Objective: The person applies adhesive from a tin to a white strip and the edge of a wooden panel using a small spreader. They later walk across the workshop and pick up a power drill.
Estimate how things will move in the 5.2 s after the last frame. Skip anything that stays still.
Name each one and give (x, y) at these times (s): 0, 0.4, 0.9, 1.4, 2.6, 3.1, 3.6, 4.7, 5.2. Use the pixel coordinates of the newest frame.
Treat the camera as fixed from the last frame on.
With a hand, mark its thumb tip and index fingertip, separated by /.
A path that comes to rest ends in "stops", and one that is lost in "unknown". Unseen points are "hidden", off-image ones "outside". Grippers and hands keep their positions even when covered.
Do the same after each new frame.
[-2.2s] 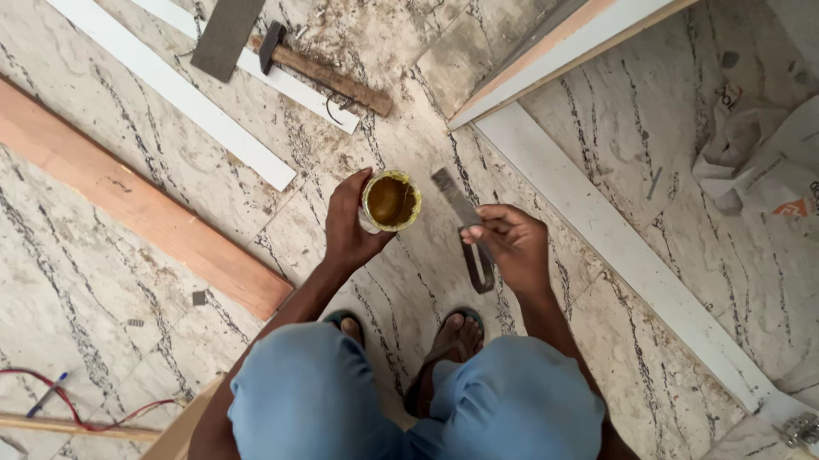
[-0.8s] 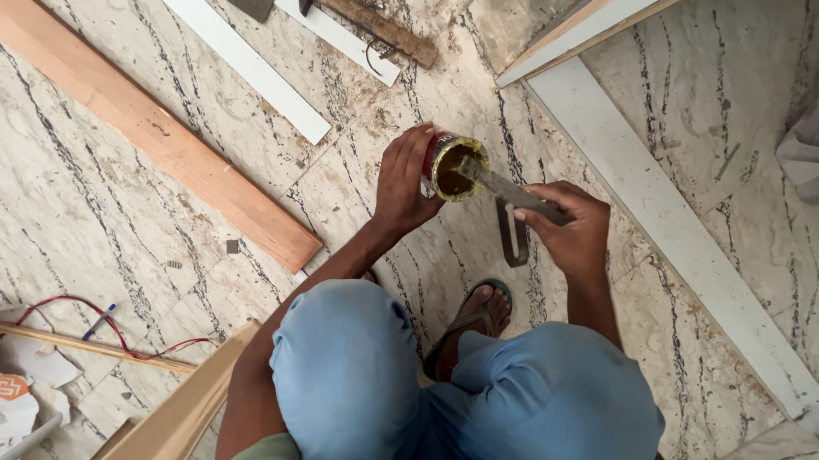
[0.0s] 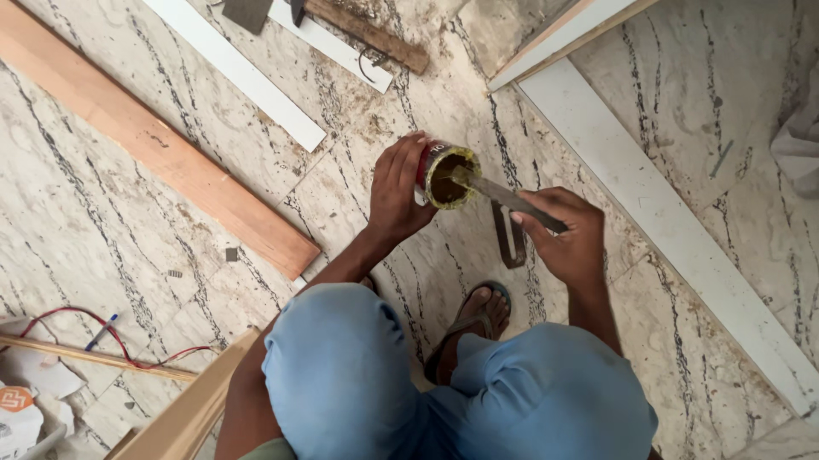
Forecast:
small open adhesive tin: (447, 175) (443, 173) (439, 168) (441, 168) (430, 165) (433, 163) (439, 165) (443, 163) (437, 160)
small white and grey spreader strip: (509, 199) (492, 193) (483, 190) (485, 187) hidden hidden hidden hidden hidden
left hand: (445, 190)/(425, 139) (444, 192)/(423, 138) (448, 188)/(418, 134) (448, 189)/(418, 135) (442, 186)/(408, 129) (448, 184)/(412, 125) stops
right hand: (514, 214)/(519, 191) (517, 209)/(505, 189) (500, 208)/(485, 207) (497, 211)/(490, 190) unknown

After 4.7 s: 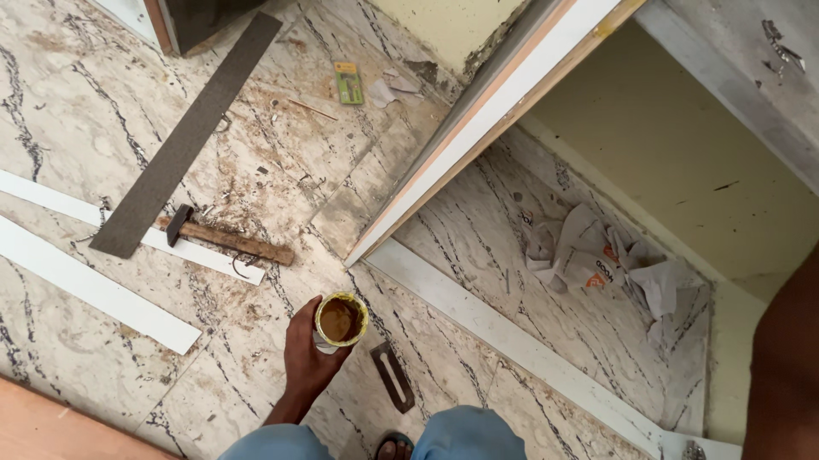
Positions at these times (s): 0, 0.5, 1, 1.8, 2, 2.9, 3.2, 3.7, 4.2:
small open adhesive tin: (339, 322) (333, 321) (334, 322) (335, 323) (335, 323) (337, 327) (332, 332) (325, 329) (323, 330)
small white and grey spreader strip: hidden hidden (610, 129) (549, 169) (574, 164) (531, 182) (582, 158) (604, 74) (499, 139)
left hand: (352, 339)/(317, 297) (347, 339)/(312, 298) (347, 339)/(311, 299) (351, 341)/(314, 304) (351, 339)/(314, 302) (354, 345)/(318, 308) (349, 347)/(311, 313) stops
right hand: (753, 103)/(724, 64) (724, 122)/(690, 82) (621, 145)/(596, 115) (562, 186)/(546, 164) (577, 187)/(566, 163) (543, 188)/(544, 182) (586, 179)/(592, 162) (676, 30)/(666, 17) (517, 132)/(505, 125)

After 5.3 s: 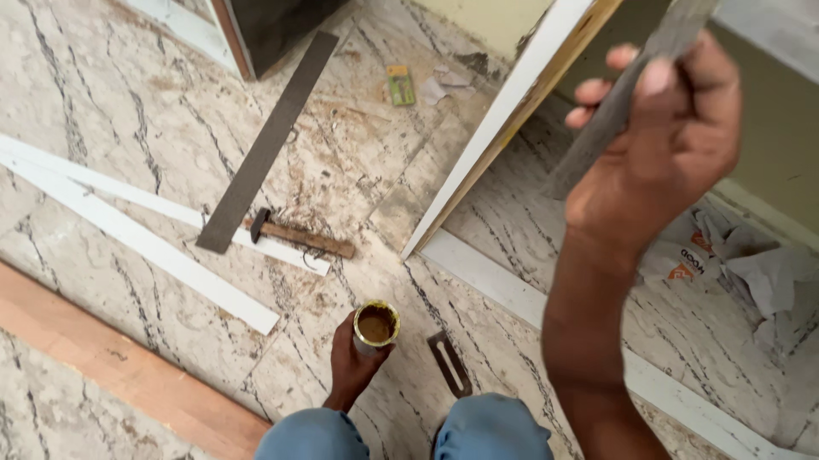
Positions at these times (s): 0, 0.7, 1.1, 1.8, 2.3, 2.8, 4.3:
small open adhesive tin: (374, 328) (382, 332) (379, 334) (388, 336) stops
small white and grey spreader strip: (627, 100) (554, 136) (536, 157) (567, 160) (540, 195) (557, 164) (599, 140)
left hand: (391, 344)/(359, 309) (396, 351)/(364, 316) (395, 352)/(362, 316) (402, 355)/(371, 318) stops
right hand: (664, 75)/(661, 53) (550, 163)/(556, 143) (539, 182)/(538, 167) (556, 164)/(553, 156) (537, 203)/(537, 186) (581, 180)/(555, 160) (626, 179)/(599, 152)

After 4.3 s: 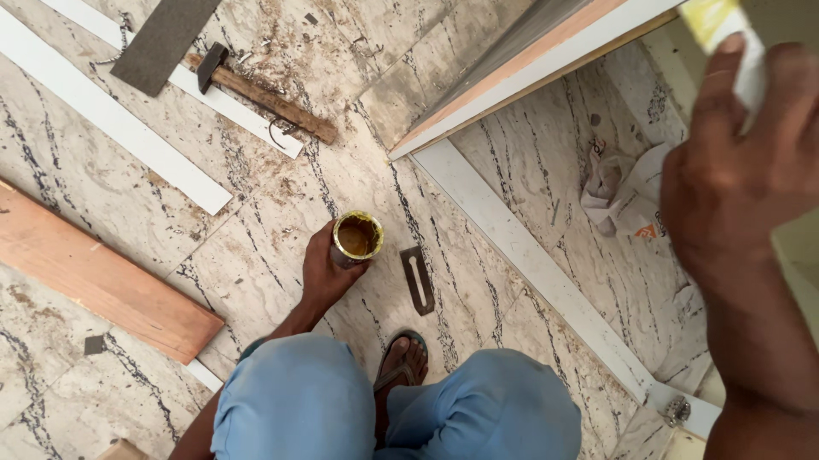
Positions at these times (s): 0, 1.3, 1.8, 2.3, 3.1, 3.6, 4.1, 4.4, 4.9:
small open adhesive tin: (356, 239) (349, 240) (352, 243) (353, 240) (347, 238) (334, 243) stops
small white and grey spreader strip: (740, 49) (816, 5) outside outside (774, 76) (586, 80) (640, 100) (601, 117) (648, 86)
left hand: (367, 262)/(338, 220) (361, 264)/(329, 224) (365, 265)/(333, 224) (367, 264)/(332, 222) (364, 263)/(331, 221) (352, 264)/(324, 224) stops
right hand: (747, 111)/(729, 66) (807, 134)/outside outside (818, 118)/outside (752, 122)/(762, 88) (607, 82)/(624, 50) (703, 85)/(716, 49) (603, 130)/(621, 107) (676, 80)/(723, 40)

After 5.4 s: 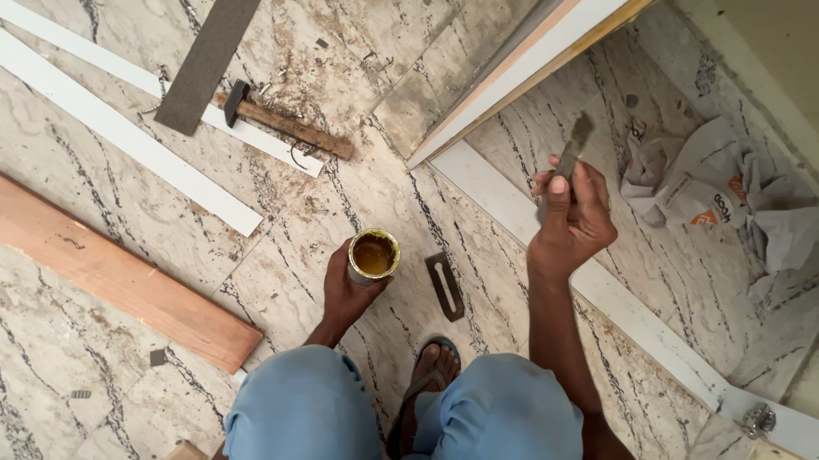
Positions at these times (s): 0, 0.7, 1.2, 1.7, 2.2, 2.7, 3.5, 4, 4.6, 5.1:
small open adhesive tin: (372, 257) (372, 254) (366, 249) (366, 235) (379, 238) (385, 242) (390, 245) (389, 248) (384, 245) (382, 244)
small white and grey spreader strip: (566, 166) (499, 190) (454, 242) (461, 239) (448, 256) (401, 246) (426, 252) (430, 261) (422, 260) (430, 259)
left hand: (389, 279)/(357, 238) (391, 273)/(360, 235) (388, 269)/(355, 229) (387, 257)/(352, 218) (390, 252)/(351, 212) (386, 253)/(366, 221) (390, 256)/(365, 221) (393, 261)/(362, 226) (393, 259)/(354, 223) (391, 259)/(353, 222)
right hand: (563, 178)/(575, 156) (517, 199)/(510, 198) (451, 260)/(454, 225) (466, 251)/(453, 237) (467, 262)/(464, 244) (421, 262)/(411, 251) (449, 261)/(443, 247) (447, 259)/(439, 253) (439, 268)/(433, 256) (437, 267)/(429, 263)

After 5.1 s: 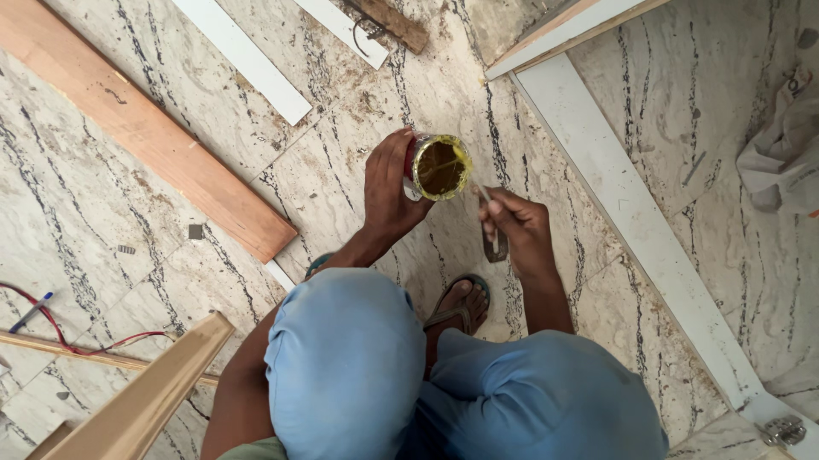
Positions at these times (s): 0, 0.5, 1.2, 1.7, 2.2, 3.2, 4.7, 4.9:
small white and grey spreader strip: (484, 195) (480, 197) (470, 199) (802, 23) outside (663, 32) (788, 66) (808, 49)
left hand: (441, 185)/(411, 133) (444, 187)/(413, 135) (438, 192)/(411, 140) (438, 197)/(411, 145) (445, 200)/(415, 146) stops
right hand: (490, 207)/(481, 199) (481, 217)/(474, 203) (479, 223)/(479, 192) (788, 68)/outside outside (688, 86)/(697, 44) (767, 110)/(813, 56) outside

